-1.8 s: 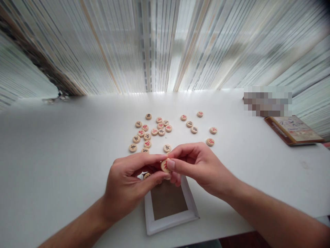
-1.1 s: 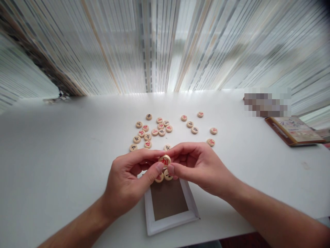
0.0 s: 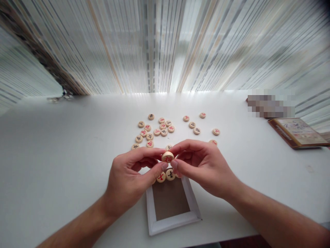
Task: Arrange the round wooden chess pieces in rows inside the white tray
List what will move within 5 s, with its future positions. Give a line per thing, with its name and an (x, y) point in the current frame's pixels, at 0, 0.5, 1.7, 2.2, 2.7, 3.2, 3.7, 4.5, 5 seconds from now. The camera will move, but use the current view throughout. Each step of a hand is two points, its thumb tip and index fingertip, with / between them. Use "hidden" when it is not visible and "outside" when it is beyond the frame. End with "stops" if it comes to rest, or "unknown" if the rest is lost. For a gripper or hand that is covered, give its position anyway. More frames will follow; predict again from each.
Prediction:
left hand: (168, 164)/(169, 152) (167, 165)/(167, 152) (174, 174)/(167, 157) (174, 168)/(171, 148) (172, 167)/(173, 148) (163, 156)/(170, 146) (170, 162)/(175, 155) (171, 168)/(173, 155) (169, 162)/(173, 152)
right hand: (164, 172)/(166, 157) (166, 167)/(164, 151) (165, 179)/(161, 154) (167, 175)/(164, 150) (167, 170)/(165, 151) (166, 163)/(167, 154) (165, 173)/(173, 160) (167, 178)/(173, 159) (168, 171)/(171, 157)

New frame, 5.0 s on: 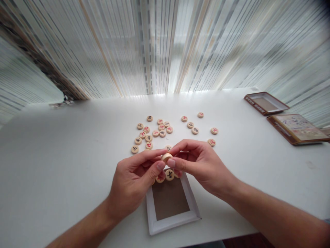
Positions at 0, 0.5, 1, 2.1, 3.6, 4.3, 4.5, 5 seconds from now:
round wooden chess piece with red 相: (167, 159) (165, 160) (165, 159) (164, 160) (179, 173) stops
left hand: (167, 162)/(171, 152) (164, 158)/(169, 150) (168, 166)/(170, 152) (169, 161)/(174, 157) (154, 153)/(160, 150) (151, 150)/(157, 147) (138, 138)/(142, 136) (131, 134)/(135, 134)
right hand: (165, 171)/(169, 158) (165, 165)/(164, 157) (165, 163)/(164, 155) (168, 167)/(160, 158) (186, 175)/(180, 179) (183, 174)/(177, 178) (182, 168)/(179, 167) (192, 138)/(191, 143)

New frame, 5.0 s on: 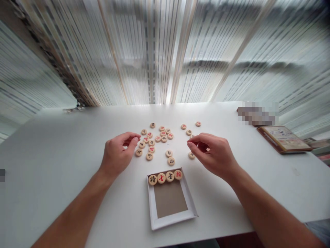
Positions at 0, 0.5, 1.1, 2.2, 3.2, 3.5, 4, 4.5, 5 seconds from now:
round wooden chess piece with black 象: (192, 136) (192, 136) (192, 136) (182, 150) (175, 169) (176, 168) (174, 166) (177, 168) (178, 168)
left hand: (137, 138)/(140, 138) (139, 139)/(140, 140) (145, 143)/(145, 144) (153, 151)/(157, 152) (175, 174)/(177, 166) (174, 171)/(178, 166) (176, 174)/(177, 160) (174, 174)/(178, 164) (174, 175)/(179, 164)
right hand: (190, 143)/(189, 148) (197, 135)/(197, 138) (209, 124)/(207, 132) (179, 154)/(178, 147) (173, 177)/(176, 170) (172, 175)/(174, 171) (174, 177)/(173, 162) (176, 186)/(174, 164) (175, 173)/(172, 167)

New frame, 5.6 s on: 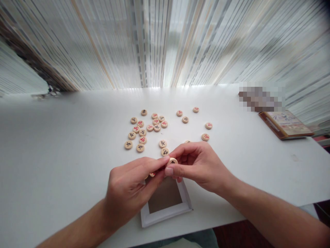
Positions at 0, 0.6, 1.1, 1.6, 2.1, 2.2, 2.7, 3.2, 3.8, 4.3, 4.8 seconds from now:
round wooden chess piece with black 象: (172, 164) (169, 165) (168, 164) (167, 160) (168, 162) (168, 161) (166, 160) (165, 162) (166, 164) (169, 166) (167, 162)
left hand: (165, 171)/(178, 160) (167, 172)/(176, 159) (163, 168)/(171, 158) (160, 165)/(165, 160) (164, 168)/(167, 156) (164, 168)/(168, 159) (169, 169)/(169, 154) (165, 169)/(170, 153) (164, 170)/(171, 155) (162, 168)/(174, 160) (161, 161)/(171, 155)
right hand: (164, 186)/(166, 165) (164, 178)/(161, 168) (166, 184)/(158, 161) (166, 164)/(160, 159) (167, 175)/(162, 153) (167, 171)/(160, 153) (169, 160)/(159, 153) (169, 181)/(170, 158) (168, 174)/(167, 159) (164, 177)/(174, 169) (167, 174)/(166, 162)

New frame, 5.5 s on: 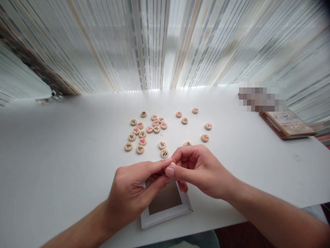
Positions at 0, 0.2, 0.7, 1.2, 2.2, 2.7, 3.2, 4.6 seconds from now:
round wooden chess piece with black 象: (171, 167) (171, 167) (166, 163) (165, 164) (150, 200) (150, 200) (146, 191) (145, 188)
left hand: (167, 176)/(179, 161) (167, 176)/(177, 161) (164, 163)/(170, 156) (167, 166)/(165, 158) (143, 141)/(146, 148) (144, 142)/(150, 149) (148, 144)/(153, 152) (149, 147)/(153, 155)
right hand: (162, 182)/(170, 174) (164, 182)/(172, 175) (165, 169)/(161, 164) (165, 172)/(161, 159) (158, 200)/(146, 198) (151, 201)/(154, 205) (150, 195)/(151, 199) (158, 192)/(158, 196)

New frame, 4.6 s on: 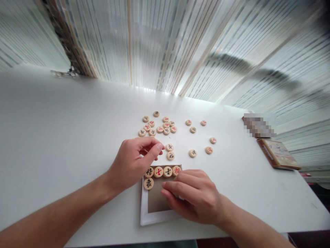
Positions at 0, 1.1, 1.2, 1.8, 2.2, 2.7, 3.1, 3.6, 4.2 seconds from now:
round wooden chess piece with black 象: (156, 114) (156, 114) (156, 114) (162, 116) (170, 149) (168, 152) (168, 151) (168, 152) (169, 149)
left hand: (163, 145)/(164, 154) (140, 122)/(142, 127) (142, 124)/(144, 130) (146, 124)/(147, 131) (168, 149)/(173, 150) (168, 150)/(169, 152) (169, 152)/(169, 153) (169, 151)/(169, 154) (177, 158)/(173, 145)
right hand: (166, 189)/(164, 193) (170, 119)/(169, 115) (160, 114)/(161, 110) (162, 119)/(161, 118) (167, 153)/(167, 148) (162, 161)/(163, 147) (165, 156)/(164, 145) (170, 154)/(165, 145) (168, 155)/(166, 140)

